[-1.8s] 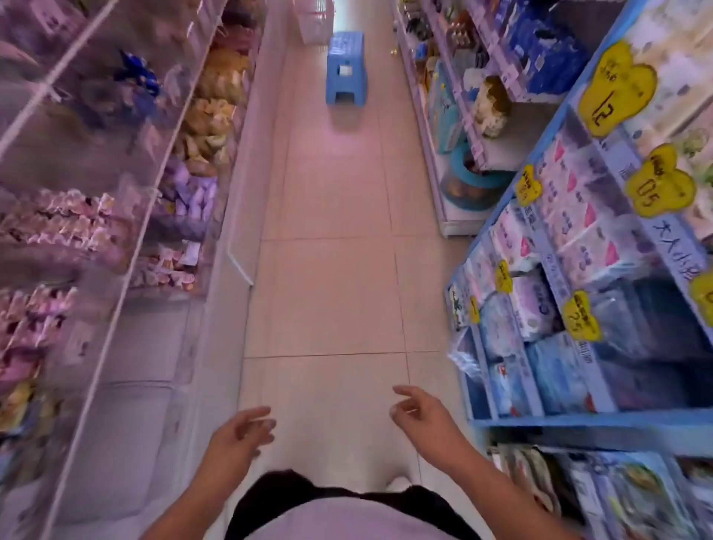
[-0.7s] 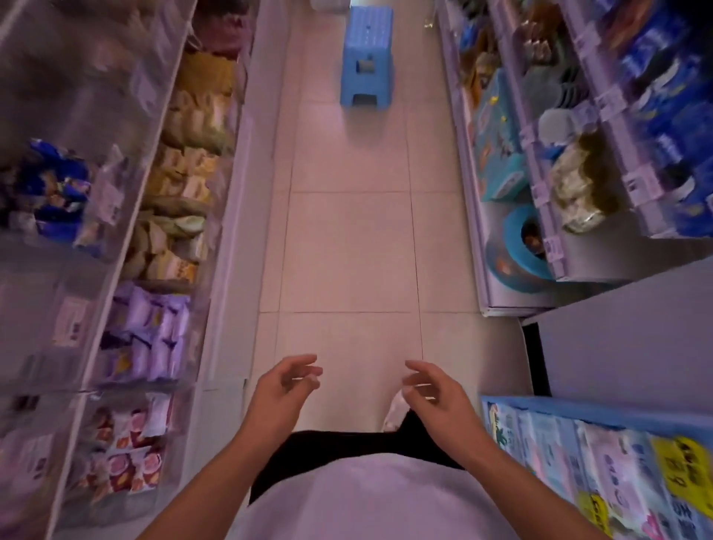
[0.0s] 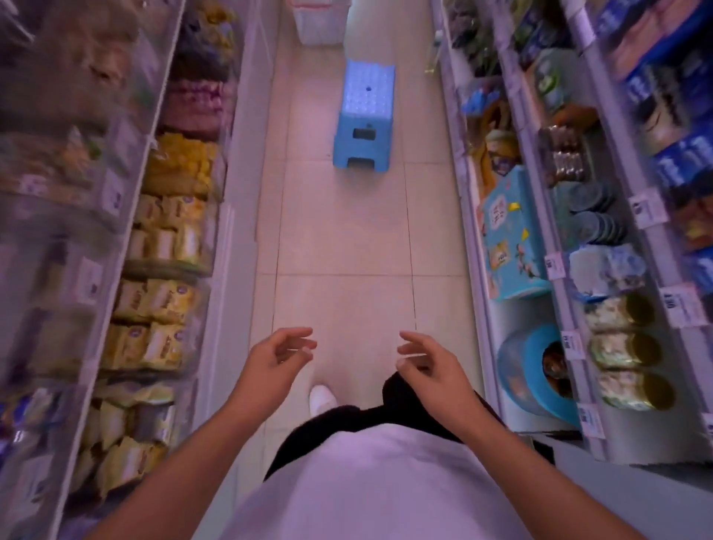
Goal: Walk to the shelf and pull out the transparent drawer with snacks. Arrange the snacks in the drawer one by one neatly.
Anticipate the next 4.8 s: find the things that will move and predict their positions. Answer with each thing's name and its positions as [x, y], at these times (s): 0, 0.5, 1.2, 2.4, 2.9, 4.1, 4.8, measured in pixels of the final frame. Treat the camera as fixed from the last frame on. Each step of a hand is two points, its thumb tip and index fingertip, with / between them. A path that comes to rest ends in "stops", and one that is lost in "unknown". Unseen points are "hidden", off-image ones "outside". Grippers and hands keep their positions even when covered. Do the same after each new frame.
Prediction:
blue-wrapped egg snack: hidden hidden hidden hidden hidden [223, 37] [214, 4]
left hand: [306, 351]/[312, 333] [318, 149]/[320, 138] [272, 9]/[275, 2] outside [226, 6]/[214, 10] [230, 31]/[216, 34] [212, 11]/[208, 11]
right hand: [401, 361]/[400, 335] [388, 155]/[385, 142] [340, 12]/[336, 0] outside outside [236, 27]/[223, 35] [210, 5]/[210, 9]

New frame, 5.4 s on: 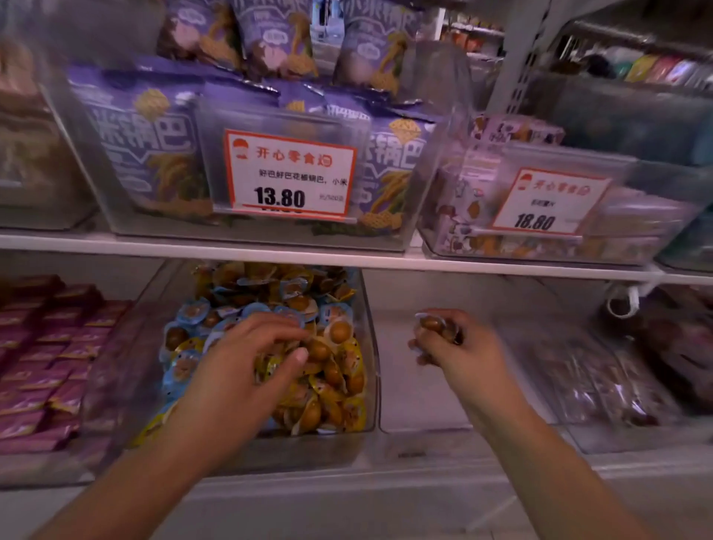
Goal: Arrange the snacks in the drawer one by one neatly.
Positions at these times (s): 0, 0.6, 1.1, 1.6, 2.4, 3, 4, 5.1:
blue-wrapped egg snack: [435, 326] hidden hidden [416, 356] stops
blue-wrapped egg snack: [448, 334] hidden hidden [441, 419] stops
blue-wrapped egg snack: hidden hidden hidden hidden [278, 322] [284, 325] [328, 345] [423, 371]
left hand: [306, 352]/[313, 335] [302, 352]/[304, 310] [242, 349]/[260, 323] [223, 340]/[243, 319] [244, 336]/[240, 318] [262, 358]/[247, 332] [346, 341]/[332, 276] [247, 365]/[257, 350]
right hand: [421, 333]/[417, 321] [312, 334]/[309, 292] [329, 319]/[310, 296] [258, 358]/[255, 321] [284, 319]/[272, 314] [295, 314]/[284, 313] [319, 305]/[304, 303] [252, 389]/[239, 347]

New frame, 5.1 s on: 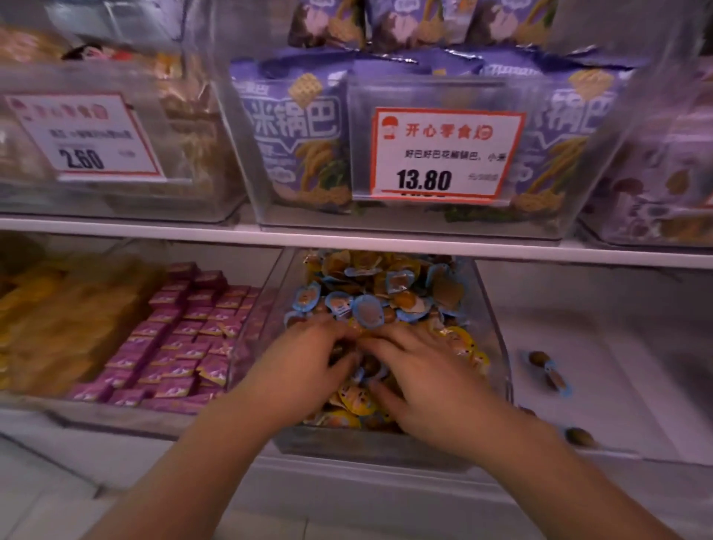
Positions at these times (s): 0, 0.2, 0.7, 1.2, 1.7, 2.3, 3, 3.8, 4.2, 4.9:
small bunch of blue-wrapped egg snacks: hidden hidden [388, 308] [376, 323] [415, 328] [550, 356] hidden hidden hidden hidden
small bunch of blue-wrapped egg snacks: hidden hidden hidden hidden hidden hidden hidden [390, 321] [370, 319] [413, 287]
left hand: [360, 355]/[368, 340] [361, 371]/[361, 343] [362, 356]/[358, 347] [335, 331]/[346, 312] [412, 324]/[405, 295] [440, 377]/[439, 333] [390, 337]/[374, 331] [397, 339]/[398, 320] [370, 324]/[377, 308] [423, 280]/[430, 269]
right hand: [367, 379]/[353, 336] [356, 376]/[350, 333] [379, 319]/[383, 293] [372, 336]/[367, 308] [412, 294]/[388, 298] [541, 344]/[530, 298] [433, 322]/[424, 295] [433, 326]/[424, 296] [415, 323]/[423, 308] [456, 297]/[443, 291]

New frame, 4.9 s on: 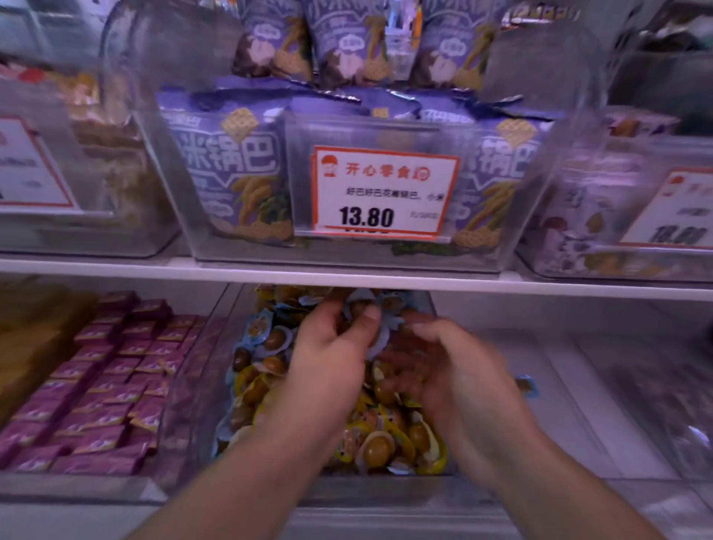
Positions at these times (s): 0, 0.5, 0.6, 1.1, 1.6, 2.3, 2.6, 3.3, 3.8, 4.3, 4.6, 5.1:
small bunch of blue-wrapped egg snacks: [365, 317] [501, 349] [517, 363] hidden hidden hidden hidden hidden hidden hidden hidden hidden
handful of blue-wrapped egg snacks: hidden hidden hidden hidden hidden hidden [365, 340] [331, 348] [348, 345] [361, 332] [353, 359] [523, 347]
left hand: [375, 310]/[382, 299] [518, 388]/[518, 310] [462, 377]/[475, 340] [287, 421]/[297, 377] [227, 373]/[257, 354] [329, 405]/[327, 345] [292, 373]/[311, 357] [280, 394]/[300, 357] [334, 435]/[348, 429] [326, 398]/[330, 387] [343, 342]/[343, 323] [360, 358]/[372, 336]
right hand: [407, 328]/[394, 322] [490, 343]/[486, 324] [503, 362]/[501, 344] [377, 348]/[371, 311] [340, 288]/[360, 272] [351, 395]/[318, 353] [363, 348]/[354, 327] [325, 356]/[324, 339] [353, 349]/[343, 342] [361, 327]/[361, 319] [364, 333]/[328, 341] [494, 329]/[491, 330]

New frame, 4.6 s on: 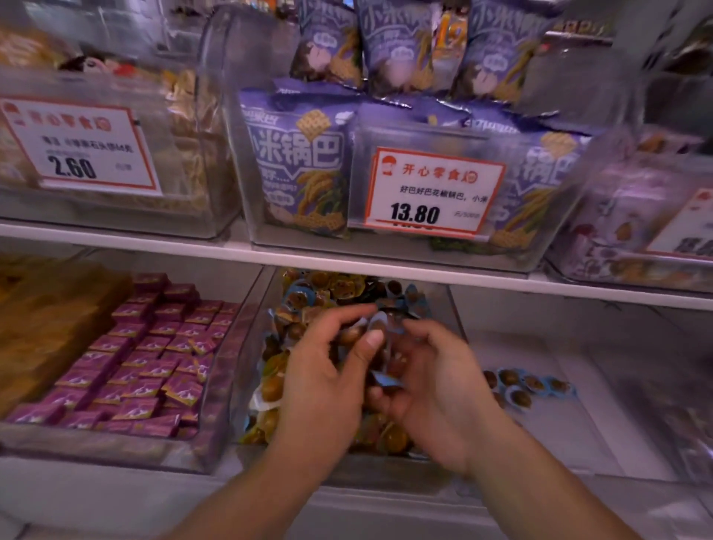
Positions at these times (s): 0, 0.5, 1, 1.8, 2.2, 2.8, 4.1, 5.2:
handful of blue-wrapped egg snacks: [384, 345] [542, 346] [515, 410] hidden hidden hidden hidden hidden
handful of blue-wrapped egg snacks: hidden hidden hidden [310, 331] [310, 323] [311, 311] [365, 328] [497, 350]
left hand: [374, 330]/[376, 312] [389, 346]/[399, 327] [319, 356]/[333, 341] [316, 340]/[326, 304] [334, 353]/[327, 315] [315, 309]/[320, 293] [345, 317]/[355, 299] [402, 383]/[393, 368]
right hand: [393, 323]/[359, 328] [515, 328]/[510, 330] [528, 317]/[510, 307] [389, 319]/[388, 311] [376, 335]/[371, 307] [386, 322]/[381, 298] [375, 301]/[347, 306] [504, 310]/[489, 304]

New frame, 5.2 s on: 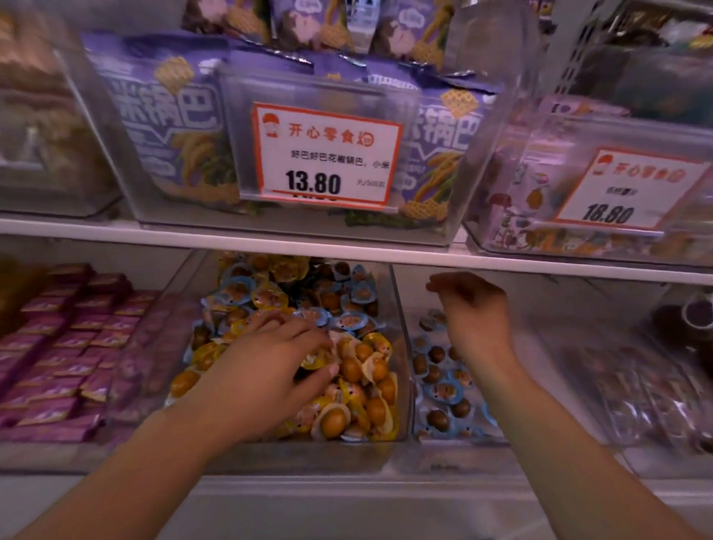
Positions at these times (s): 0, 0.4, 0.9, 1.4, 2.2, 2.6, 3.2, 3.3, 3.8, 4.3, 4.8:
handful of blue-wrapped egg snacks: [352, 324] [352, 324] [301, 327] [316, 298] [468, 307] [472, 367] hidden hidden hidden hidden hidden
left hand: [334, 367]/[332, 352] [263, 349]/[271, 337] [285, 360]/[283, 333] [284, 316]/[274, 288] [348, 347]/[358, 327] [377, 416]/[382, 357] [289, 352]/[281, 344] [299, 359]/[299, 339] [315, 353]/[309, 342] [256, 283]/[264, 290] [250, 315]/[246, 288]
right hand: [444, 287]/[430, 282] [314, 334]/[321, 287] [291, 342]/[291, 310] [315, 285]/[317, 286] [445, 312]/[448, 295] [494, 314]/[487, 318] [378, 346]/[362, 326] [365, 343]/[352, 316] [323, 339]/[340, 334] [267, 315]/[270, 319] [320, 339]/[320, 328]

